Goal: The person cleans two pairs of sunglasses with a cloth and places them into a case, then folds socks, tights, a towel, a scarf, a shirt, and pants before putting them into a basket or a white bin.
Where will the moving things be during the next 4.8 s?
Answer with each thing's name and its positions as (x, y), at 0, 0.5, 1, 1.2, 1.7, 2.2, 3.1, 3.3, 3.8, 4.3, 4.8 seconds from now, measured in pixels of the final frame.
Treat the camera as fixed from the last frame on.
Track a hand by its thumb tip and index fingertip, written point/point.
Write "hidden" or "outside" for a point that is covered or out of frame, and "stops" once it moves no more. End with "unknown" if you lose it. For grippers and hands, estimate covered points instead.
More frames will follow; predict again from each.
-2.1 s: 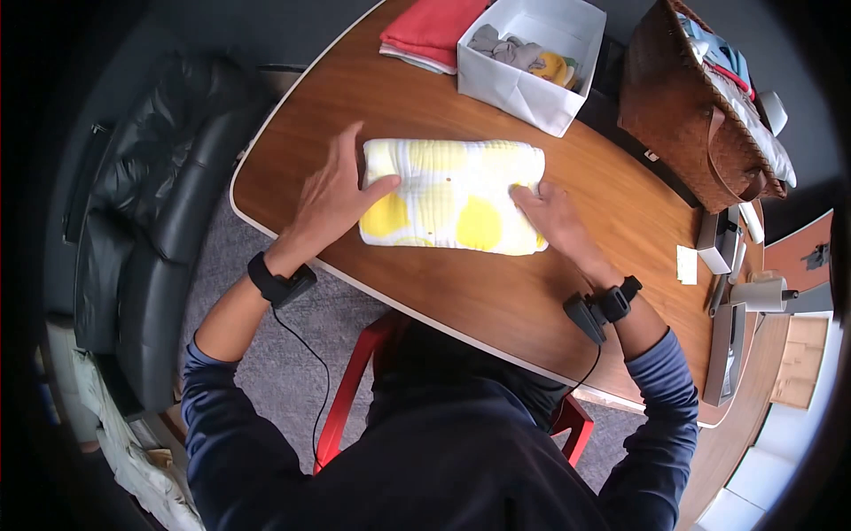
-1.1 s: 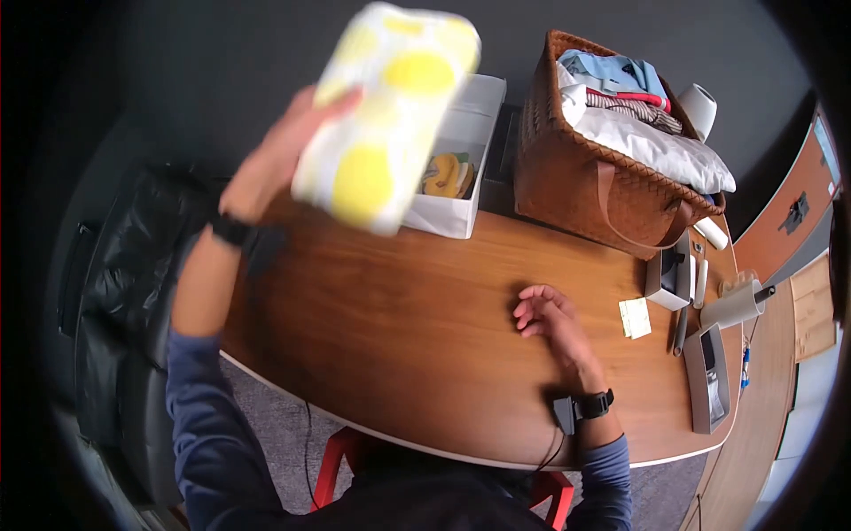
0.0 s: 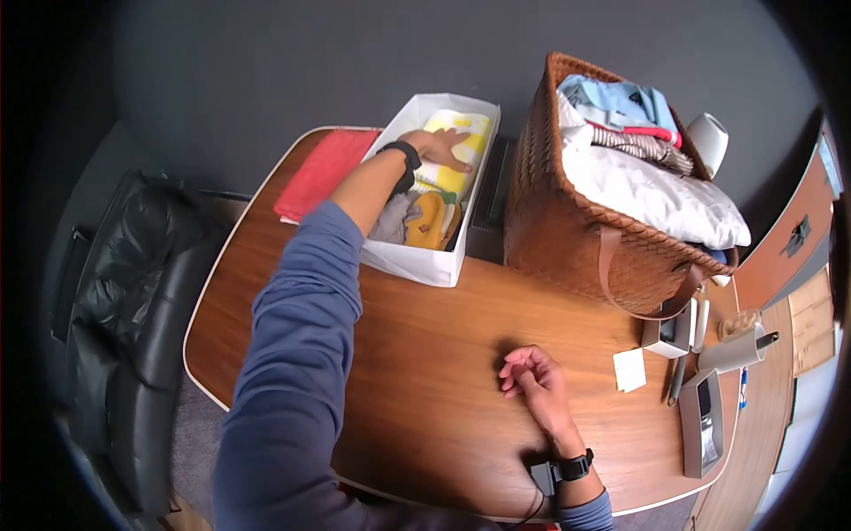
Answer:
red scarf with dots and leopard print: (326, 173) (326, 173) (326, 173) (331, 175) (329, 180) (250, 235) (461, 432) (470, 430) (516, 450) (508, 450) (499, 446)
left hand: (470, 175)/(465, 135) (471, 173)/(464, 135) (319, 174)/(306, 169) (319, 183)/(301, 174) (311, 193)/(303, 187) (259, 289)/(259, 232) (457, 447)/(451, 449) (519, 529)/(522, 525) (459, 417)/(468, 383) (470, 398)/(476, 393) (453, 512)/(465, 513)
right hand: (518, 370)/(508, 357) (516, 368)/(505, 358) (516, 366)/(507, 359) (517, 366)/(506, 358) (518, 400)/(506, 394) (503, 463)/(486, 442) (521, 489)/(512, 445) (544, 475)/(537, 451) (614, 456)/(631, 430) (620, 415)/(616, 387) (497, 368)/(497, 336)

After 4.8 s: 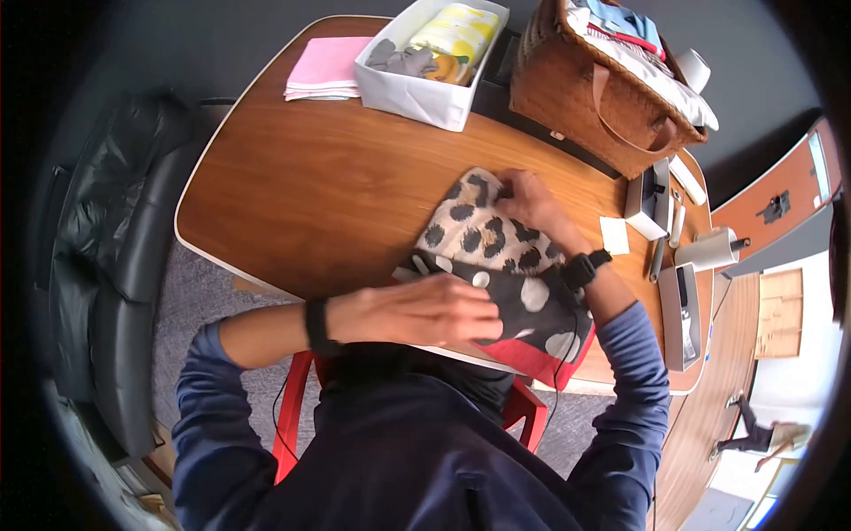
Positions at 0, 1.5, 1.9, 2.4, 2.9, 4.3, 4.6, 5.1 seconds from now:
red scarf with dots and leopard print: (503, 272) (407, 238) (451, 259) (463, 257) (483, 255) (479, 269) (467, 302) (478, 256)
left hand: (464, 335)/(477, 333) (329, 146)/(328, 137) (505, 172)/(486, 160) (488, 192)/(506, 163) (509, 148)/(514, 148) (416, 341)/(443, 332) (391, 346)/(420, 339) (453, 202)/(442, 188)
right hand: (498, 204)/(498, 177) (445, 299)/(417, 265) (516, 250)/(486, 211) (492, 278)/(506, 228) (475, 329)/(481, 291) (500, 375)/(494, 339) (505, 395)/(497, 371) (546, 248)/(558, 241)

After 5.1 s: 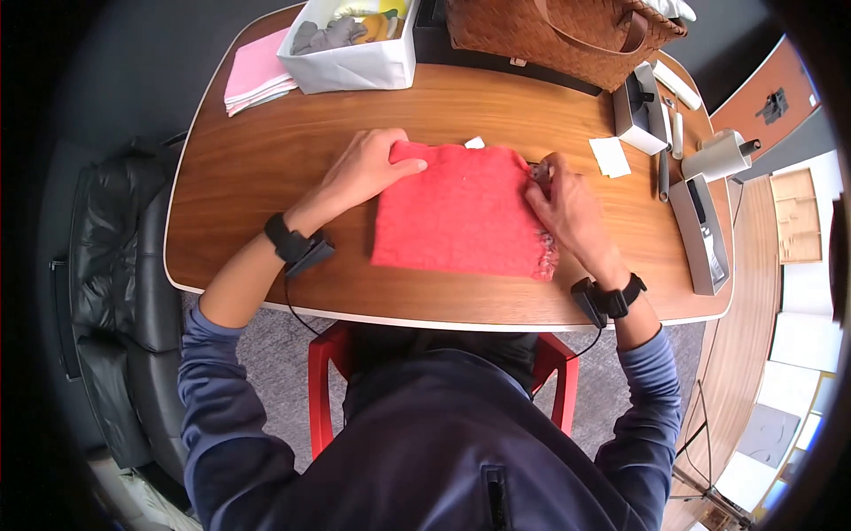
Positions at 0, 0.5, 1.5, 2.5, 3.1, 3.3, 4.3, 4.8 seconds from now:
red scarf with dots and leopard print: (463, 212) (464, 211) outside stops
pink striped towel: (258, 69) (258, 69) (258, 69) (258, 69) (243, 82) (210, 84) (491, 255) (464, 194)
left hand: (417, 162)/(403, 152) (461, 193)/(450, 152) outside outside (231, 85)/(237, 85) (185, 73)/(195, 72) (424, 226)/(431, 206) (373, 263)/(380, 249)
right hand: (534, 187)/(546, 176) (496, 284)/(482, 243) (568, 276)/(556, 264) (568, 277)/(557, 267) (565, 272)/(555, 271) (552, 266)/(538, 257) (575, 229)/(574, 211) (594, 254)/(595, 247)

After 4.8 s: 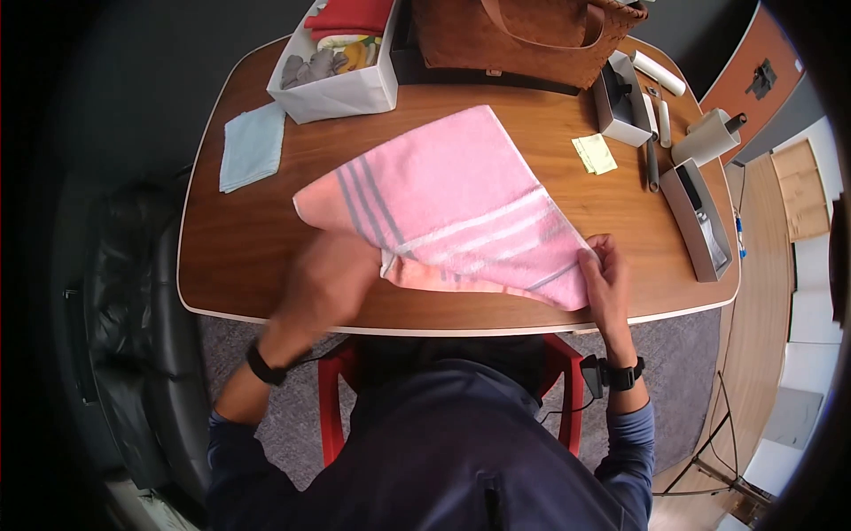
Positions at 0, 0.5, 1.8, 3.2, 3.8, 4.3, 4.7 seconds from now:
pink striped towel: (445, 206) (442, 218) (455, 214) (474, 260) (517, 252) (561, 193) (492, 201)
left hand: (366, 278)/(371, 263) (346, 311)/(357, 302) (189, 141)/(196, 134) (428, 259)/(437, 227) (373, 166)/(380, 159) (220, 128)/(218, 122) (187, 132)/(182, 123)
right hand: (584, 252)/(585, 245) (565, 253)/(566, 253) (679, 245)/(670, 235) (585, 304)/(576, 297) (683, 305)/(675, 280) (779, 204)/(767, 175) (790, 191)/(782, 172)

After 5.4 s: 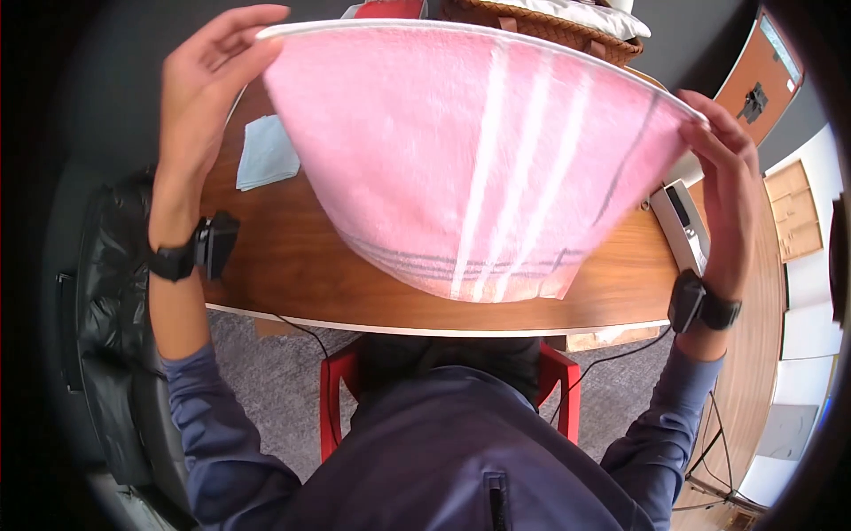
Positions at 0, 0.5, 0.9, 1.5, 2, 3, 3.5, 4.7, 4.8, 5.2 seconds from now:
pink striped towel: (465, 159) (441, 200) (436, 249) (422, 221) (433, 258) (442, 228) (440, 233) (380, 21) stops
light blue towel: (266, 153) (266, 153) (266, 153) (266, 153) (266, 153) (266, 153) (266, 153) (266, 153) (266, 153) (295, 188)
left hand: (270, 43)/(277, 22) (243, 251)/(231, 245) (308, 282)/(306, 278) (348, 194)/(341, 179) (363, 333)/(378, 307) (400, 207)/(397, 200) (439, 229)/(428, 200) (294, 29)/(290, 31) (268, 96)/(255, 93) (279, 198)/(261, 169)
right hand: (691, 125)/(678, 99) (655, 275)/(655, 270) (572, 292)/(565, 284) (499, 208)/(480, 184) (465, 341)/(433, 306) (484, 204)/(484, 209) (501, 208)/(493, 197) (549, 183)/(543, 187) (548, 183)/(543, 187) (488, 233)/(472, 227)

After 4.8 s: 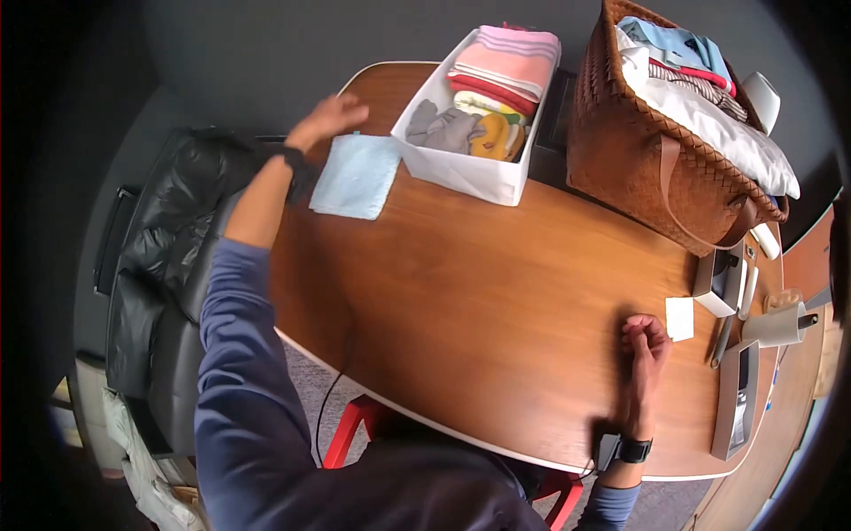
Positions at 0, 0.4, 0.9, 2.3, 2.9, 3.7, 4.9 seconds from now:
light blue towel: (356, 175) (371, 235) (399, 302) (514, 414) (492, 384) (501, 361) (527, 407)
left hand: (365, 111)/(353, 101) (352, 239)/(339, 200) (494, 370)/(523, 363) (345, 334)/(340, 326) (371, 353)/(385, 345) (422, 299)/(426, 288) (448, 429)/(445, 432)
right hand: (636, 323)/(628, 324) (554, 374)/(541, 365) (544, 368)/(537, 326) (643, 502)/(648, 467) (595, 449)/(590, 434) (573, 359)/(575, 318) (566, 465)/(544, 439)

